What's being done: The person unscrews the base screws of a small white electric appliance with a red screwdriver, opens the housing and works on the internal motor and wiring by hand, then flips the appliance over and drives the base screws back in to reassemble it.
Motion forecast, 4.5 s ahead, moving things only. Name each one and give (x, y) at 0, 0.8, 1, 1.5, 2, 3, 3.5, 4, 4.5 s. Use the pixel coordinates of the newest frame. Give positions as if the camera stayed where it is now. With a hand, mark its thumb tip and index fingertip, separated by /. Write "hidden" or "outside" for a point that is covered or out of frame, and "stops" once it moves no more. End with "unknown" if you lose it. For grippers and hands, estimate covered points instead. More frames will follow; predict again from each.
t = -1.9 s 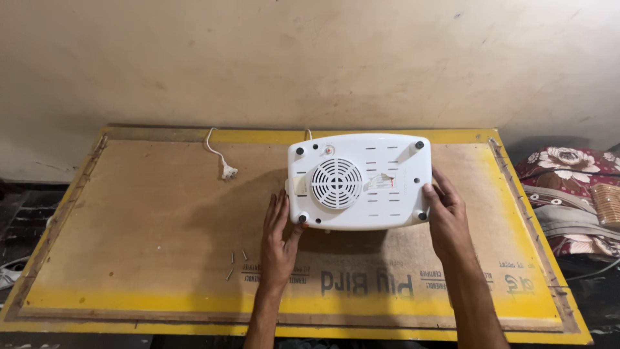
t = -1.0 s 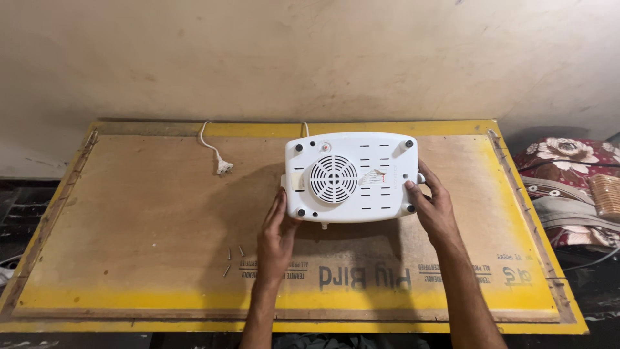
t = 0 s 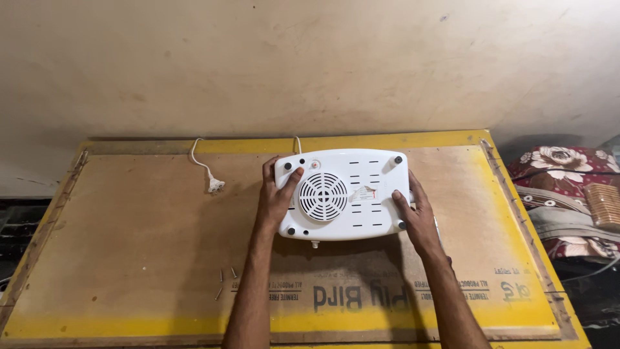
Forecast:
white electric appliance: (342, 195) (351, 189) (354, 185) (366, 180) (365, 183) (356, 189) (352, 188) (352, 189) (349, 194)
small metal screw: (219, 294) hidden hidden hidden hidden hidden (321, 298) (319, 298) hidden
left hand: (298, 170)/(284, 157) (308, 168)/(291, 151) (316, 169)/(296, 143) (323, 163)/(304, 142) (323, 166)/(303, 148) (313, 169)/(296, 152) (312, 167)/(298, 152) (312, 168)/(298, 153) (309, 174)/(296, 156)
right hand: (396, 193)/(406, 171) (399, 192)/(417, 171) (389, 210)/(401, 196) (244, 296)/(234, 280) (300, 288)/(293, 276) (322, 318)/(307, 299) (335, 309)/(329, 289) (330, 313)/(322, 297) (426, 223)/(431, 216)

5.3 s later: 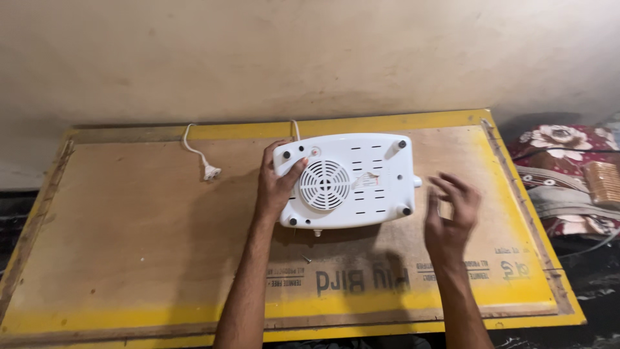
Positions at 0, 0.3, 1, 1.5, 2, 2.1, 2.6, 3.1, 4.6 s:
white electric appliance: (345, 181) (348, 180) (353, 177) (355, 175) (356, 176) (356, 176) (355, 175) (353, 176) (349, 179)
small metal screw: (306, 259) (306, 259) (312, 257) (318, 220) (317, 218) (317, 216) hidden hidden hidden
left hand: (304, 161)/(288, 142) (307, 160)/(290, 142) (313, 156)/(296, 139) (315, 155)/(299, 138) (316, 156)/(299, 139) (315, 156)/(299, 138) (314, 155)/(297, 137) (313, 157)/(297, 139) (305, 147)/(289, 149)
right hand: (431, 190)/(433, 179) (362, 249)/(361, 241) (322, 267)/(319, 254) (327, 230)/(325, 219) (323, 234)/(321, 218) (325, 235)/(323, 218) (311, 252)/(298, 233) (323, 260)/(315, 249) (388, 237)/(386, 224)

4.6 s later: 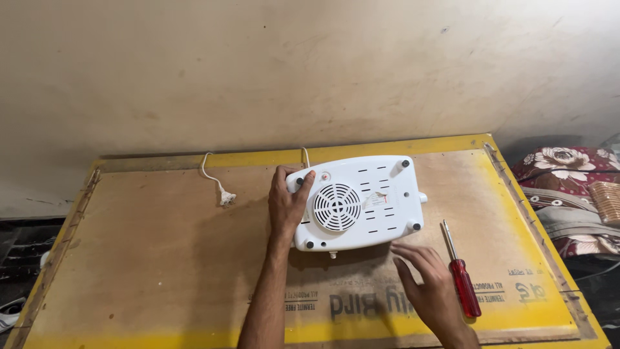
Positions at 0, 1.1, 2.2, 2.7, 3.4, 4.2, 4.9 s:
white electric appliance: (356, 204) (350, 206) (340, 215) (339, 221) (340, 221) (346, 217) (350, 214)
red-handled screwdriver: (458, 269) (448, 268) (446, 228) (448, 245) (434, 240) (426, 227) (427, 222)
left hand: (312, 174)/(298, 176) (313, 177)/(297, 156) (358, 195)/(331, 169) (357, 204)/(330, 177) (358, 202)/(332, 174) (364, 195)/(339, 171) (367, 192)/(341, 168)
right hand: (397, 262)/(394, 248) (439, 289)/(459, 259) (450, 244)/(478, 221) (454, 264)/(488, 248) (434, 257)/(460, 238) (428, 237)/(437, 212) (445, 241)/(442, 210)

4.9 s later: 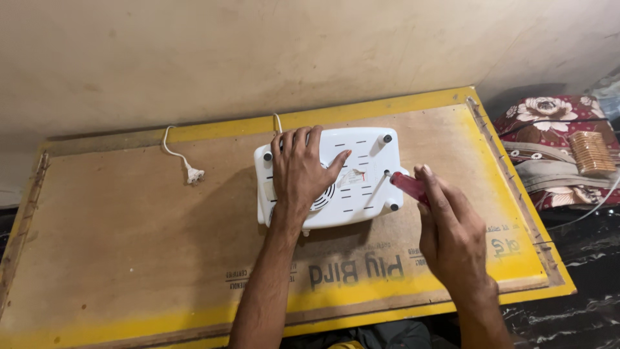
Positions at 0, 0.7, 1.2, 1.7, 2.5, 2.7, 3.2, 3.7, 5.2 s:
white electric appliance: (329, 178) (327, 163) (326, 145) (323, 128) (325, 125) (323, 127) (326, 126) (327, 124) (330, 147)
red-handled screwdriver: (407, 184) (407, 165) (408, 138) (396, 122) (390, 119) (389, 119) (386, 117) hidden (373, 69)
left hand: (347, 154)/(318, 130) (343, 137)/(317, 117) (329, 110)/(313, 99) (318, 92)/(310, 84) (318, 86)/(310, 81) (318, 89)/(310, 83) (321, 87)/(312, 82) (323, 87)/(314, 82) (278, 116)/(277, 106)
right hand: (426, 201)/(423, 169) (411, 161)/(419, 137) (410, 132)/(420, 114) (404, 119)/(404, 84) (416, 118)/(412, 114) (409, 116)/(422, 109) (415, 117)/(419, 105) (407, 118)/(398, 106) (389, 86)/(405, 64)

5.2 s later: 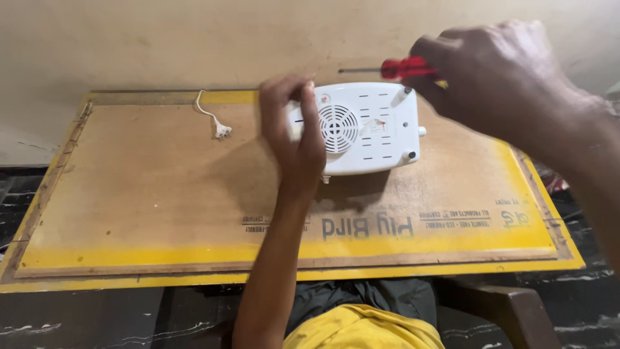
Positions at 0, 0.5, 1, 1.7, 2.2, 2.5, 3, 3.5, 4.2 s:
white electric appliance: (354, 130) (354, 130) (354, 130) (363, 141) (368, 152) (370, 150) (376, 148) stops
red-handled screwdriver: (399, 69) (355, 89) (343, 88) (358, 95) (378, 141) (375, 143) (367, 145) (352, 140) (334, 127)
right hand: (413, 84)/(429, 67) (363, 99)/(366, 81) (357, 90)/(355, 75) (367, 107)/(376, 78) (380, 154)/(410, 131) (373, 157)/(409, 132) (361, 158)/(389, 136) (348, 154)/(359, 127) (351, 160)/(334, 133)

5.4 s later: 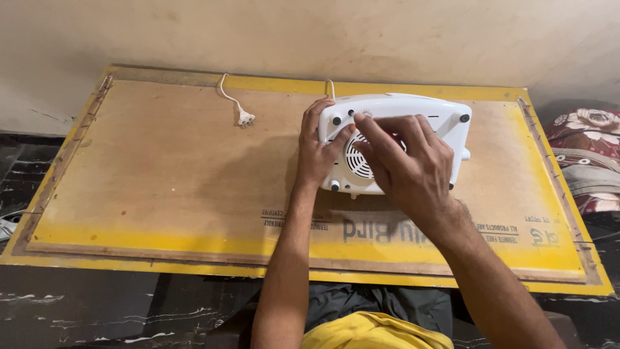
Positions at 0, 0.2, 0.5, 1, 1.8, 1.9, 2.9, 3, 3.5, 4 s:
white electric appliance: (392, 145) (390, 144) (387, 141) (384, 136) (385, 135) (385, 136) (387, 138) stops
red-handled screwdriver: (357, 119) (362, 123) (354, 112) (381, 100) (368, 97) (367, 97) hidden hidden hidden hidden
left hand: (352, 127)/(332, 101) (350, 124)/(330, 99) (346, 119)/(329, 95) (345, 114)/(326, 92) (346, 114)/(326, 92) (345, 115)/(326, 92) (345, 117)/(328, 93) (346, 117)/(328, 93) (343, 121)/(327, 97) (339, 125)/(325, 97)
right hand: (361, 144)/(356, 113) (368, 147)/(364, 108) (353, 125)/(353, 97) (354, 114)/(354, 95) (346, 115)/(346, 90) (342, 113)/(344, 90) (353, 131)/(341, 87) (362, 133)/(327, 94) (370, 130)/(380, 118) (364, 140)/(340, 125)

